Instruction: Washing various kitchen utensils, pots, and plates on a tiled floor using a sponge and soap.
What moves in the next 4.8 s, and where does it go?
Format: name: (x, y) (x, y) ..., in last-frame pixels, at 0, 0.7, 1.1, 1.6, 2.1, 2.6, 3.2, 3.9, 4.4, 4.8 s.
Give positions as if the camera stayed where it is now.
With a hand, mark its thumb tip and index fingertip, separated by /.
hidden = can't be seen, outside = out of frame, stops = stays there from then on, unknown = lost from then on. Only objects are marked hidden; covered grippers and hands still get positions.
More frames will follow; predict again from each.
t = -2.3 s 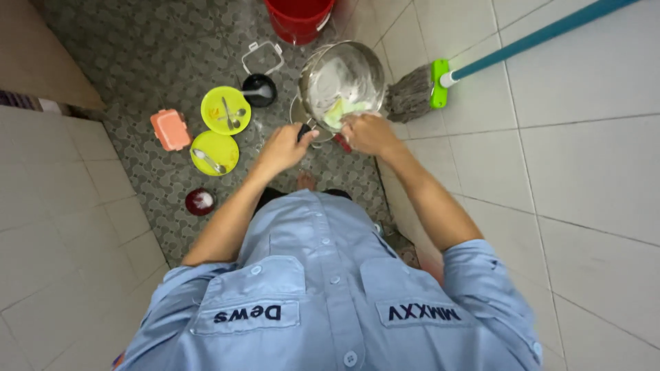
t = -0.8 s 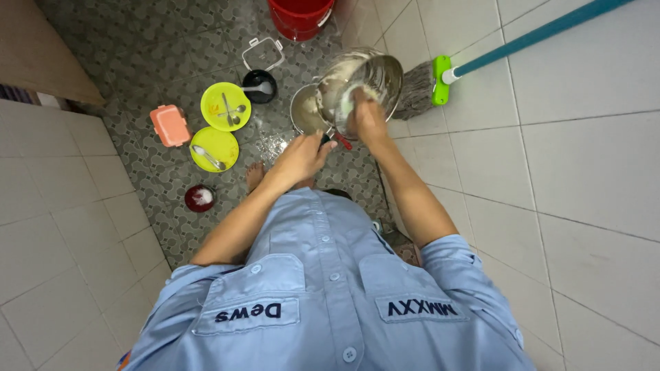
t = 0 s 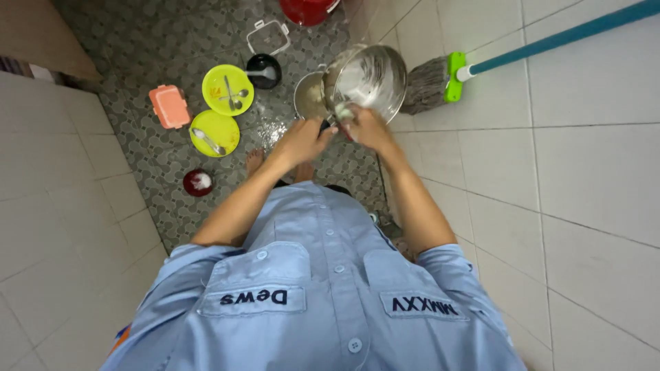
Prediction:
steel saucepan with black handle: (366, 85) (380, 106) (376, 107) (382, 92) (374, 92) (375, 89) (361, 77) (355, 59) (368, 57) (335, 53)
soapy green sponge: (345, 112) (405, 90) (386, 104) (361, 119) (378, 106) (365, 97) (377, 80) (380, 66) (319, 36) (382, 45)
left hand: (334, 130)/(321, 132) (355, 149)/(340, 150) (351, 145)/(340, 139) (348, 133)/(336, 129) (342, 142)/(340, 139) (353, 131)/(343, 143) (336, 127)/(320, 125) (329, 117)/(311, 118) (311, 101)/(292, 99) (306, 105)/(286, 102)
right hand: (345, 123)/(343, 109) (403, 88)/(410, 89) (379, 114)/(380, 108) (361, 117)/(363, 106) (382, 93)/(374, 85) (365, 88)/(363, 93) (378, 82)/(392, 65) (361, 83)/(367, 59) (322, 50)/(332, 31) (378, 54)/(389, 32)

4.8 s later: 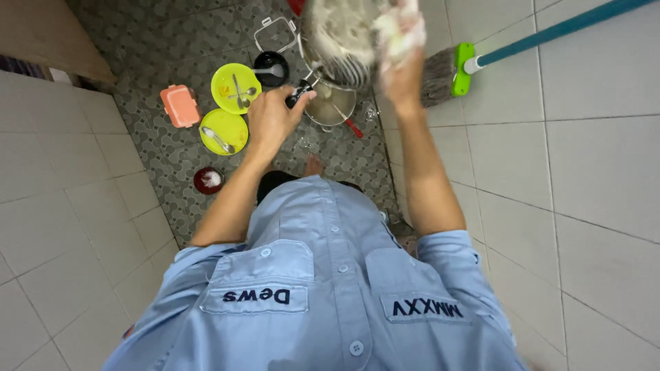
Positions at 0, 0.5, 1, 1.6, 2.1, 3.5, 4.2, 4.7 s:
steel saucepan with black handle: (343, 39) (350, 52) (364, 57) (350, 34) (356, 56) (352, 62) (324, 57) (339, 66)
soapy green sponge: (393, 31) (364, 23) (421, 26) (369, 48) hidden (379, 98) (382, 68) (380, 47)
left hand: (313, 94)/(292, 91) (302, 93)/(285, 83) (305, 99)/(289, 88) (329, 87)/(313, 89) (313, 101)/(294, 96) (315, 114)/(298, 116) (320, 113)/(319, 134) (315, 123)/(306, 137)
right hand: (389, 40)/(401, 16) (353, 38)/(363, 26) (407, 22)/(410, 10) (353, 59)/(367, 29) unknown

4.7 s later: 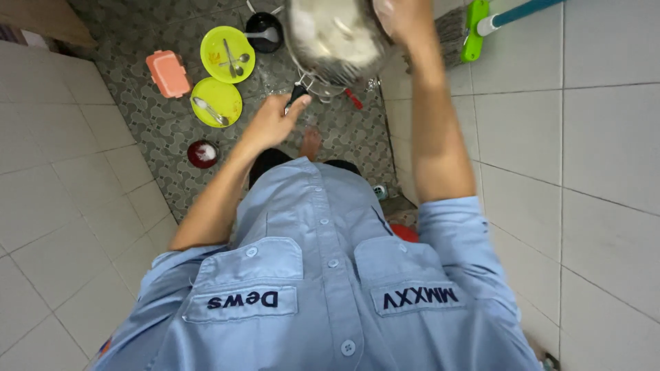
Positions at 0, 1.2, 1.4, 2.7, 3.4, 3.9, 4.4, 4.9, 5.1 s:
steel saucepan with black handle: (336, 33) (355, 24) (366, 35) (323, 17) (182, 153) (207, 128) (211, 124) stops
soapy green sponge: (384, 10) (356, 18) (415, 5) (391, 48) (291, 179) (293, 168) (284, 162) stops
flat lime-yellow plate: (217, 102) (217, 102) (217, 102) (217, 102) (217, 102) (217, 102) (217, 102) (275, 144) (270, 143)
left hand: (309, 99)/(299, 115) (325, 90)/(318, 96) (325, 100)/(318, 117) (293, 85)/(295, 107) (249, 199)/(247, 204) (244, 158)/(239, 163) (261, 152)/(254, 152) (262, 159)/(264, 161) (257, 158)/(259, 159)
right hand: (363, 4)/(369, 4) (345, 36)/(355, 10) (398, 2)/outside (395, 10)/(369, 5) (287, 161)/(284, 170) (292, 158)/(291, 164) (283, 155)/(282, 162) stops

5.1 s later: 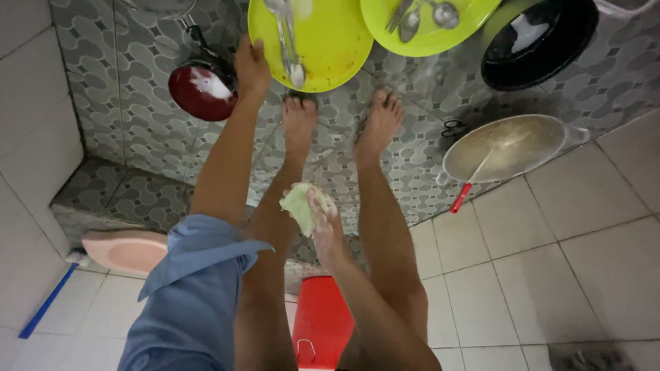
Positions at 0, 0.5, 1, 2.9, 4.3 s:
soapy green sponge: (303, 206) (288, 198) (290, 208) hidden outside
flat lime-yellow plate: (310, 35) (271, 28) (249, 56) outside outside
metal spoon: (279, 23) (240, 29) hidden hidden hidden
metal spoon: (293, 50) (277, 31) outside stops
left hand: (259, 40)/(260, 39) (236, 58)/(237, 56) (230, 83)/(225, 80) outside (640, 290)/outside
right hand: (312, 192)/(296, 188) (296, 183)/(281, 180) (299, 194)/(282, 188) unknown

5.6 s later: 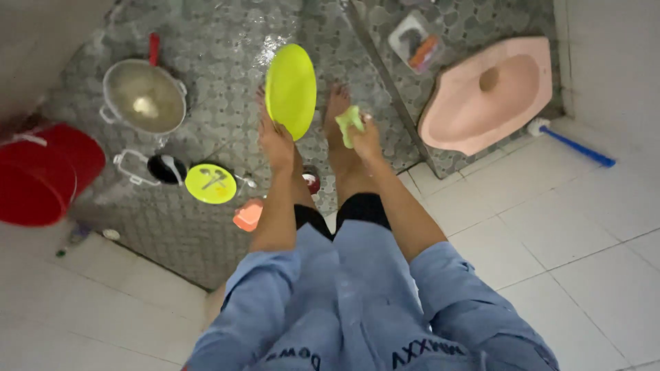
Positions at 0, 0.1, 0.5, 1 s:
soapy green sponge: (350, 124) (363, 117) (388, 29) (373, 47)
flat lime-yellow plate: (291, 91) (294, 86) (276, 57) (292, 92)
left hand: (274, 118)/(261, 103) (276, 114)/(265, 99) (261, 85)/(257, 77) (276, 114)/(273, 109)
right hand: (349, 121)/(355, 109) (362, 114)/(368, 105) (389, 31)/(395, 24) (372, 51)/(381, 48)

